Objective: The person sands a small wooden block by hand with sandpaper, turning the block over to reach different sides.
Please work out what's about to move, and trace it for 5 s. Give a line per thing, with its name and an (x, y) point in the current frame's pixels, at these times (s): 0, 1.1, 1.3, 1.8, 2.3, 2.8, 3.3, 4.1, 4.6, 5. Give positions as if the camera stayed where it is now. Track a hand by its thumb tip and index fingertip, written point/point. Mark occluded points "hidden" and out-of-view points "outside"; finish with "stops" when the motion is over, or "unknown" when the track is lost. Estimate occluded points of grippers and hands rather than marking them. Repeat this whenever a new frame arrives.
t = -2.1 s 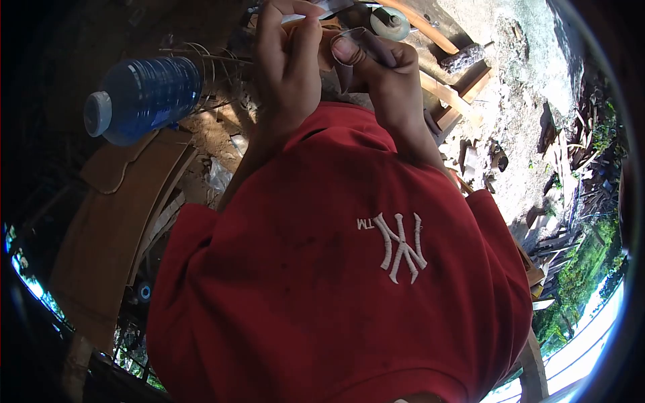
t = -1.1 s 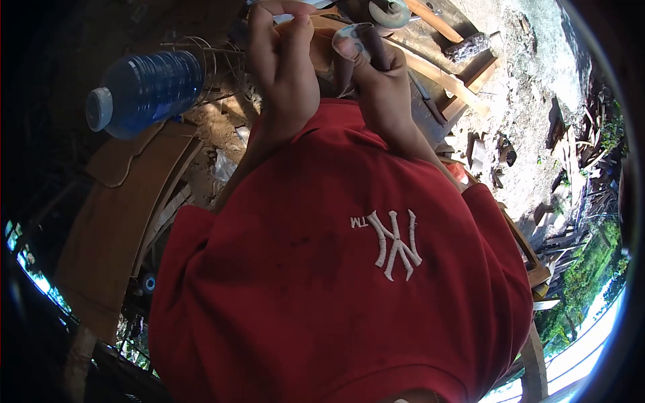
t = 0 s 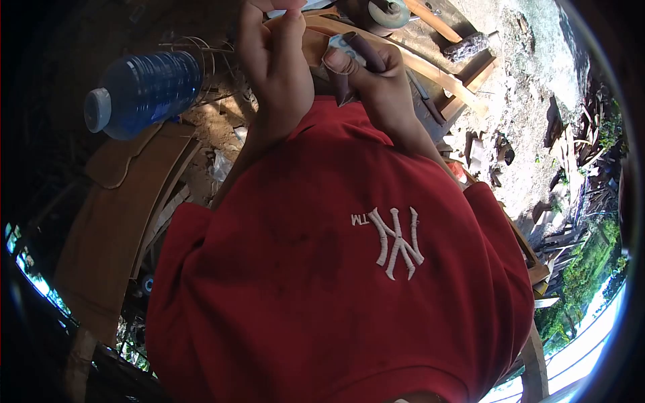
small wooden block: (314, 40) (323, 19) (328, 19) (329, 29) (321, 37) (313, 47) (325, 47) (327, 37) (331, 30) (341, 31)
folded brown sandpaper: (356, 54) (359, 35) (360, 34) (371, 33) (357, 56) (351, 61) (364, 58) (360, 56) (366, 39) (375, 34)
left hand: (289, 9)/(295, 0) outside outside outside (304, 3)/outside (294, 7)/(303, 8) (305, 8)/(314, 9) (312, 4)/(319, 2) (315, 4)/outside (325, 3)/outside
right hand: (330, 58)/(313, 54) (345, 24)/(336, 47) (327, 43)/(327, 32) (343, 25)/(334, 17) (327, 56)/(324, 34) (325, 58)/(319, 53) (339, 46)/(328, 44) (337, 44)/(327, 41) (349, 25)/(334, 39) (354, 25)/(346, 44)

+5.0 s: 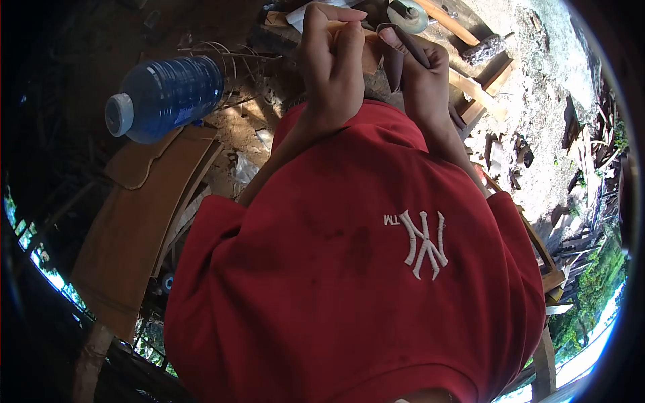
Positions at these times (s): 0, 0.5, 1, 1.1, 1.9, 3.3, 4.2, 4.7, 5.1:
small wooden block: (369, 47) (361, 39) (365, 38) (365, 41) (365, 53) (372, 54) (373, 62) (386, 71) (389, 75)
folded brown sandpaper: (401, 50) (394, 57) (389, 65) (395, 49) (401, 70) (418, 89) (409, 100) (420, 103) (432, 102)
left hand: (352, 18)/(359, 12) (343, 5)/(350, 1) (354, 10)/(358, 8) (355, 10)/(358, 10) (334, 29)/(338, 18) (381, 60)/(378, 44) (385, 70)/(385, 56) (388, 74)/(394, 66) (390, 80)/(397, 69)
right hand: (381, 41)/(373, 59) (369, 53)/(360, 50) (372, 44)/(367, 46) (380, 35)/(375, 56) (384, 59)/(364, 54) (397, 94)/(390, 55) (394, 102)/(384, 71) (409, 96)/(392, 58) (429, 92)/(392, 72)

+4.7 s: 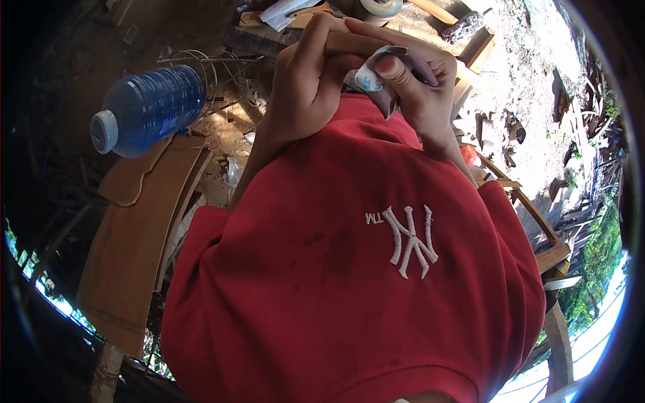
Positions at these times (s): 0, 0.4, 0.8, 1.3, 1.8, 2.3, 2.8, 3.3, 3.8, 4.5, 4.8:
small wooden block: (351, 44) (354, 47) (338, 38) (424, 47) (454, 58) outside outside outside outside outside outside
folded brown sandpaper: (391, 71) (404, 69) (383, 48) (449, 61) (480, 84) (364, 8) outside outside outside (359, 3) (356, 1)
left hand: (354, 48)/(359, 38) (358, 54)/(363, 40) (336, 37)/(339, 32) (410, 33)/(406, 15) (443, 60)/(460, 21) (320, 3)/outside outside outside outside outside outside
right hand: (377, 64)/(355, 30) (397, 56)/(358, 45) (381, 24)/(345, 30) (456, 25)/(446, 46) (489, 58)/(478, 91) outside outside outside outside (335, 4)/outside outside

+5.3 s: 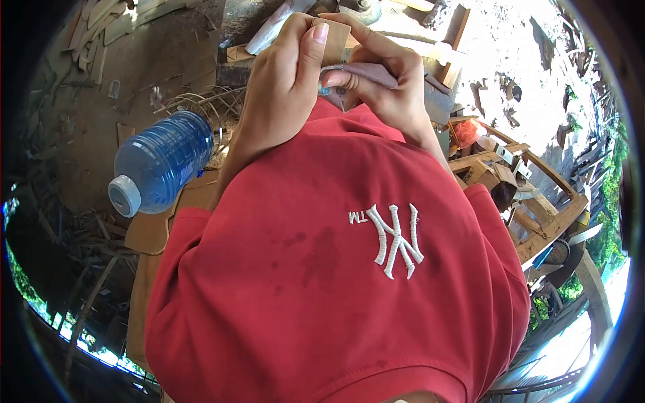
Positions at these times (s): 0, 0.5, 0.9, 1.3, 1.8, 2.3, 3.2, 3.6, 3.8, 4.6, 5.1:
small wooden block: (334, 42) (348, 55) (358, 61) (360, 58) (377, 53) (388, 50) (392, 64) (394, 57) (396, 61) (412, 58) (405, 51)
folded brown sandpaper: (360, 78) (371, 89) (389, 69) (386, 73) (401, 81) (425, 75) (434, 81) (423, 76) (433, 68) (436, 84) (475, 67)
left hand: (318, 26)/(323, 39) (332, 37)/(333, 50) (346, 47)/(351, 59) (361, 55)/(361, 56) (360, 61)/(373, 43) (374, 43)/(381, 27) (387, 24)/(407, 58) (387, 33)/(399, 51) (391, 32)/(404, 67) (397, 29)/(410, 62) outside/(399, 72)
right hand: (330, 77)/(330, 23) (336, 87)/(344, 38) (372, 55)/(365, 43) (379, 60)/(370, 55) (400, 65)/(376, 53) (413, 58)/(384, 40) (399, 80)/(414, 36) (402, 65)/(405, 34) (421, 56)/(404, 39) (417, 64)/(420, 43) (475, 67)/(456, 45)

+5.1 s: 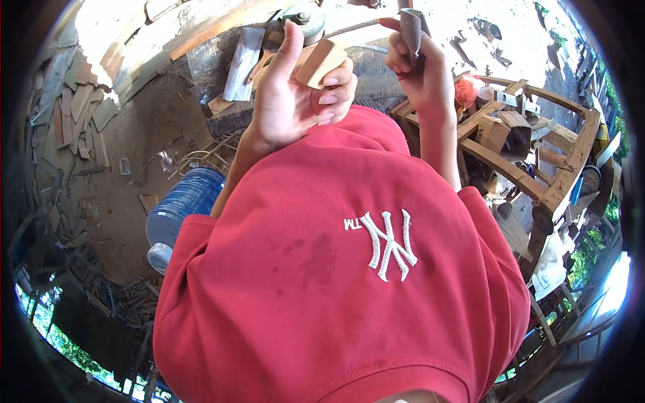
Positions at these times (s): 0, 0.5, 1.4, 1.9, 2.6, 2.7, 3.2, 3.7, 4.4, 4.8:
small wooden block: (321, 63) (314, 69) (309, 80) (324, 87) (327, 81) (330, 86) (333, 102) (294, 65) (307, 85) (297, 91)
folded brown sandpaper: (412, 33) (387, 43) (345, 92) (355, 95) (357, 90) (366, 73) (363, 72) (399, 54) (340, 87) (338, 86)
left hand: (283, 23)/(325, 86) (287, 35)/(357, 48) (284, 48)/(319, 62) (301, 51)/(327, 65) (308, 47)/(326, 60) (314, 49)/(335, 61) (316, 57)/(338, 85) (299, 52)/(318, 45) (287, 73)/(328, 78) (259, 70)/(327, 76)
right hand: (411, 33)/(385, 21) (382, 35)/(377, 35) (311, 105)/(311, 63) (321, 91)/(320, 62) (332, 82)/(329, 59) (341, 67)/(332, 58) (353, 54)/(333, 65) (393, 41)/(363, 32) (308, 90)/(316, 48) (305, 89)/(316, 45)

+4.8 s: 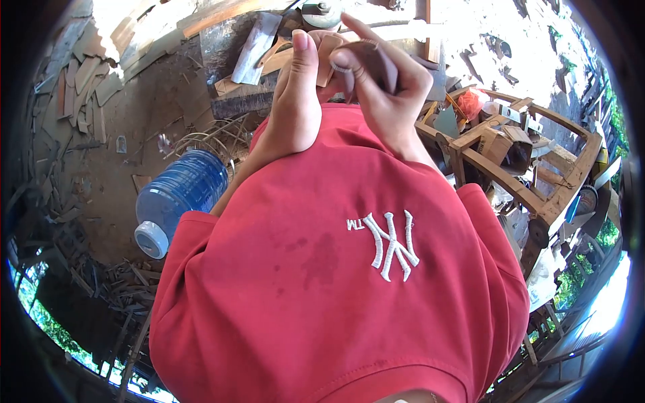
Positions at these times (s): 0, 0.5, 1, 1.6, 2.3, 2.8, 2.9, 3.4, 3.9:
small wooden block: (326, 59) (331, 61) (330, 53) (337, 39) (335, 41) (331, 40) (331, 42) (325, 52) (325, 65)
folded brown sandpaper: (365, 63) (374, 52) (371, 43) (355, 69) (369, 46) (357, 52) (352, 61) (357, 56) (426, 36)
left hand: (294, 29)/(356, 52) (309, 32)/(347, 51) (317, 26)/(349, 52) (313, 18)/(339, 31) (319, 18)/(339, 33) (318, 20)/(339, 33) (312, 23)/(333, 36) (311, 30)/(328, 44) (305, 44)/(347, 45)
right hand: (331, 62)/(348, 21) (346, 40)/(357, 8) (346, 31)/(371, 26) (325, 56)/outside (333, 53)/(343, 5) (326, 56)/(341, 4) (316, 70)/(331, 12) (324, 58)/(344, 6) (422, 16)/(409, 2)

